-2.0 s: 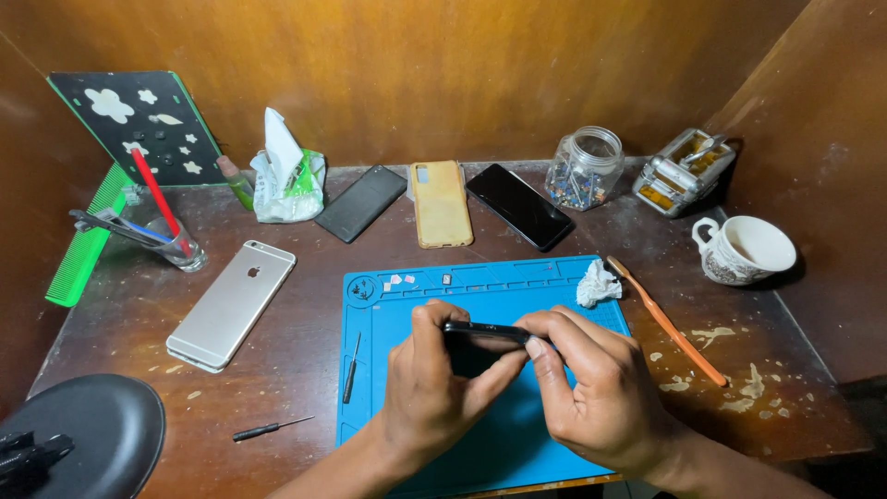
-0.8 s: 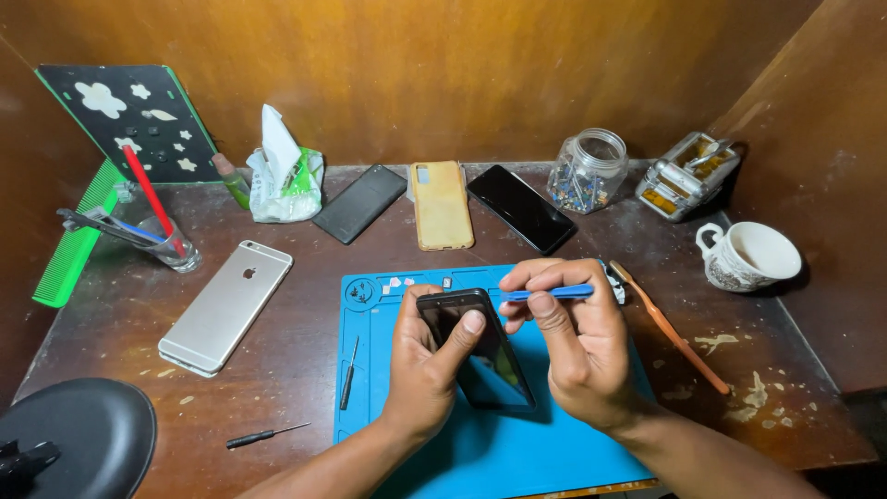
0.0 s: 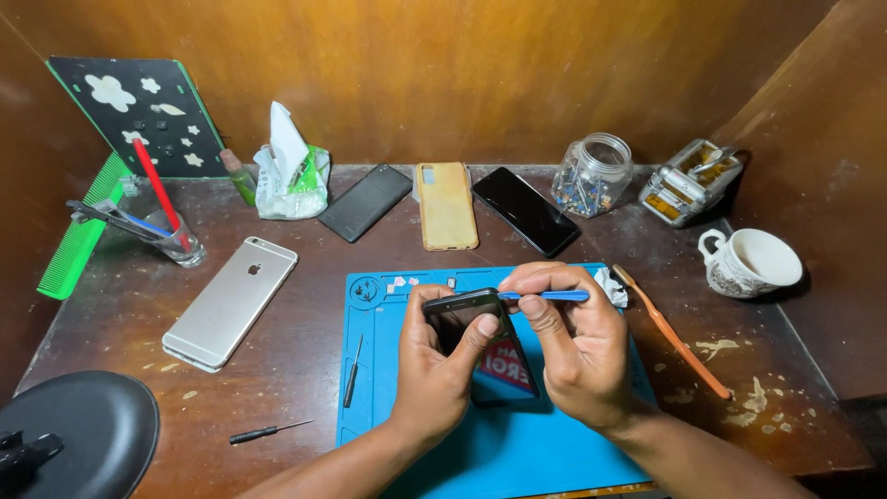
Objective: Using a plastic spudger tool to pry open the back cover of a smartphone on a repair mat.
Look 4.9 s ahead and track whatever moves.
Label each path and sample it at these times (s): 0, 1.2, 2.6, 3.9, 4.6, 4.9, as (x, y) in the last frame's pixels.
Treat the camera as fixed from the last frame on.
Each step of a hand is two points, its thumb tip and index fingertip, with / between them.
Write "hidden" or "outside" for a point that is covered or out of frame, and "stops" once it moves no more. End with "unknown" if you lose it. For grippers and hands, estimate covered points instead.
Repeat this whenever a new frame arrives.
black smartphone: (486, 349) (481, 346) (468, 341) stops
blue plastic spudger: (546, 295) (542, 281) (517, 322) (523, 320) (525, 317) (525, 326)
left hand: (489, 319)/(460, 303) (481, 319)/(451, 305) (437, 280)/(429, 307) (440, 281)/(435, 306) (435, 276)/(430, 302) (431, 273)/(428, 299)
right hand: (530, 295)/(522, 290) (501, 288)/(515, 279) (488, 313)/(485, 313) (499, 316)/(494, 313) (500, 317)/(495, 317) (500, 323)/(493, 321)

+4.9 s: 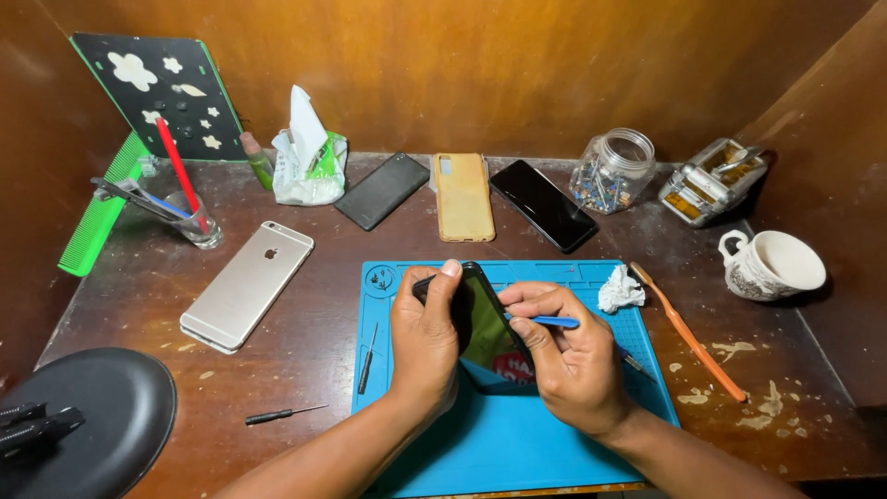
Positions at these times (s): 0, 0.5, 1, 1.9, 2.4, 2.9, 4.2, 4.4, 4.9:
black smartphone: (484, 331) (486, 335) (480, 329) (481, 327) (481, 327) (480, 330) (520, 339) (525, 340) (533, 350)
blue plastic spudger: (546, 320) (553, 340) (555, 334) (569, 373) (563, 395) (625, 320) (591, 328) (586, 322) (574, 310)
left hand: (451, 264)/(446, 290) (450, 266)/(447, 291) (445, 262)/(443, 287) (440, 261)/(438, 290) (480, 283)/(446, 282) (516, 314)/(455, 277) (550, 361)/(505, 317) (548, 365)/(509, 325) (553, 370)/(516, 330)
right hand: (521, 317)/(514, 314) (526, 336)/(521, 331) (530, 335)/(523, 334) (544, 372)/(536, 367) (538, 393)/(533, 370) (589, 320)/(581, 313) (558, 333)/(561, 330) (558, 331)/(558, 328) (548, 320)/(549, 322)

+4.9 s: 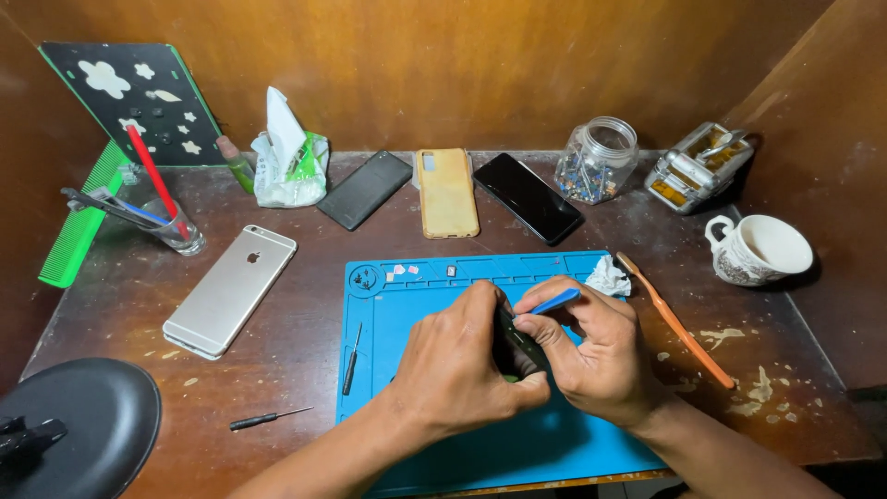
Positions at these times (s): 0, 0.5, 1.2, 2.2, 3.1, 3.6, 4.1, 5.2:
black smartphone: (513, 344) (526, 352) (515, 329) (440, 280) (440, 281) (438, 275) (441, 278) (501, 326)
blue plastic spudger: (550, 302) (547, 280) (574, 266) (576, 331) (560, 345) (556, 336) (556, 327) (575, 283)
left hand: (533, 364)/(496, 324) (539, 381)/(514, 240) (560, 361)/(504, 272) (456, 281)/(469, 278) (472, 294)/(485, 289) (468, 282)/(484, 284) (466, 284)/(482, 281) (535, 352)/(545, 328)
right hand: (524, 313)/(525, 315) (524, 299)/(522, 297) (536, 288)/(544, 285) (524, 325)/(533, 318) (512, 342)/(528, 330) (508, 339)/(517, 321) (536, 329)/(533, 319) (550, 283)/(547, 276)

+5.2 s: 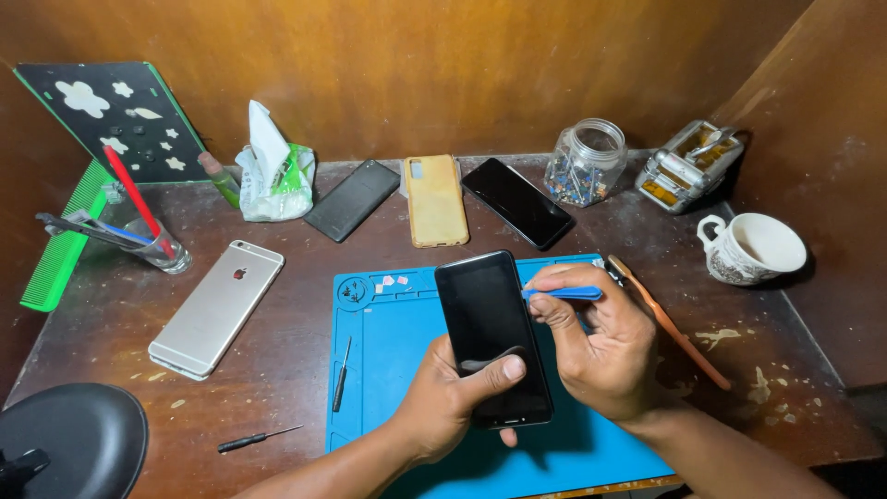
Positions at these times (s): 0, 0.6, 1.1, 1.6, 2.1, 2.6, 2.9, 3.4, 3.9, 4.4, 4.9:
black smartphone: (492, 338) (476, 323) (484, 334) (478, 328) (428, 287) (432, 287) (434, 288) (435, 289) (430, 286) stops
blue plastic spudger: (564, 294) (544, 305) (553, 303) (586, 255) (524, 329) (518, 338) (516, 347) (521, 350) (522, 385) (519, 392) (513, 381)
left hand: (526, 366)/(537, 338) (524, 357)/(464, 288) (531, 378)/(476, 303) (525, 358)/(473, 299) (462, 289)/(419, 275) (483, 317)/(421, 281) (482, 326)/(431, 279) (478, 330)/(432, 289) (460, 310)/(426, 300) (457, 326)/(426, 270) (451, 330)/(416, 285)
right hand: (539, 295)/(536, 288) (522, 309)/(523, 296) (529, 298)/(533, 296) (560, 253)/(565, 249) (497, 341)/(497, 333) (492, 346)/(495, 337) (492, 350)/(494, 337) (490, 356)/(492, 344) (479, 359)/(490, 353) (474, 358)/(491, 358) (474, 365)/(486, 356)

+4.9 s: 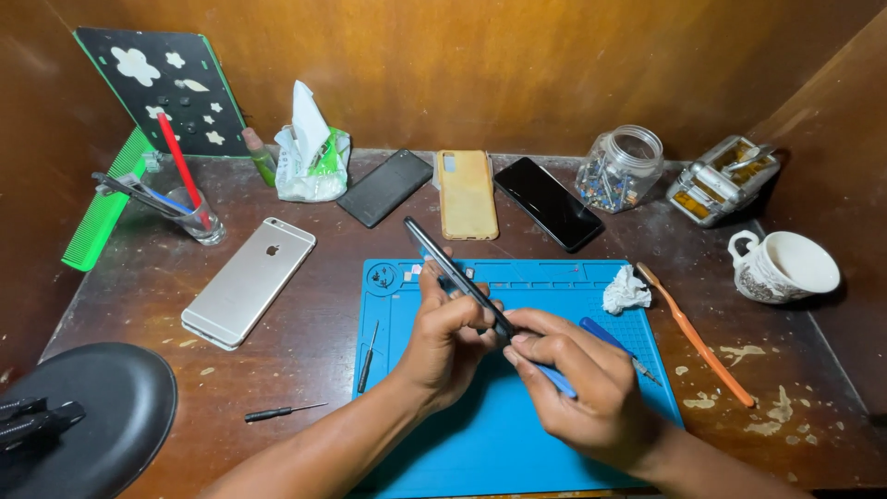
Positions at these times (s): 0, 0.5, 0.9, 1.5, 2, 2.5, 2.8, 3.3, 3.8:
black smartphone: (459, 277) (491, 295) (495, 303) (510, 312) (517, 315) (523, 293) (540, 325) (547, 273) (515, 297)
blue plastic spudger: (550, 376) (565, 317) (562, 308) (588, 306) (594, 301) (652, 268) (600, 304) (628, 274) (564, 356)
left hand: (484, 322)/(451, 275) (529, 341)/(486, 257) (532, 354)/(491, 273) (540, 382)/(495, 277) (546, 388)/(476, 270) (503, 360)/(498, 232) (502, 391)/(529, 271) (498, 308)/(458, 248) (473, 262)/(454, 263)
right hand: (511, 357)/(523, 349) (544, 316)/(540, 313) (539, 309)/(541, 304) (561, 298)/(573, 304) (567, 292)/(583, 302) (620, 263)/(630, 267) (567, 311)/(582, 320) (605, 272)/(612, 274) (533, 346)/(544, 353)

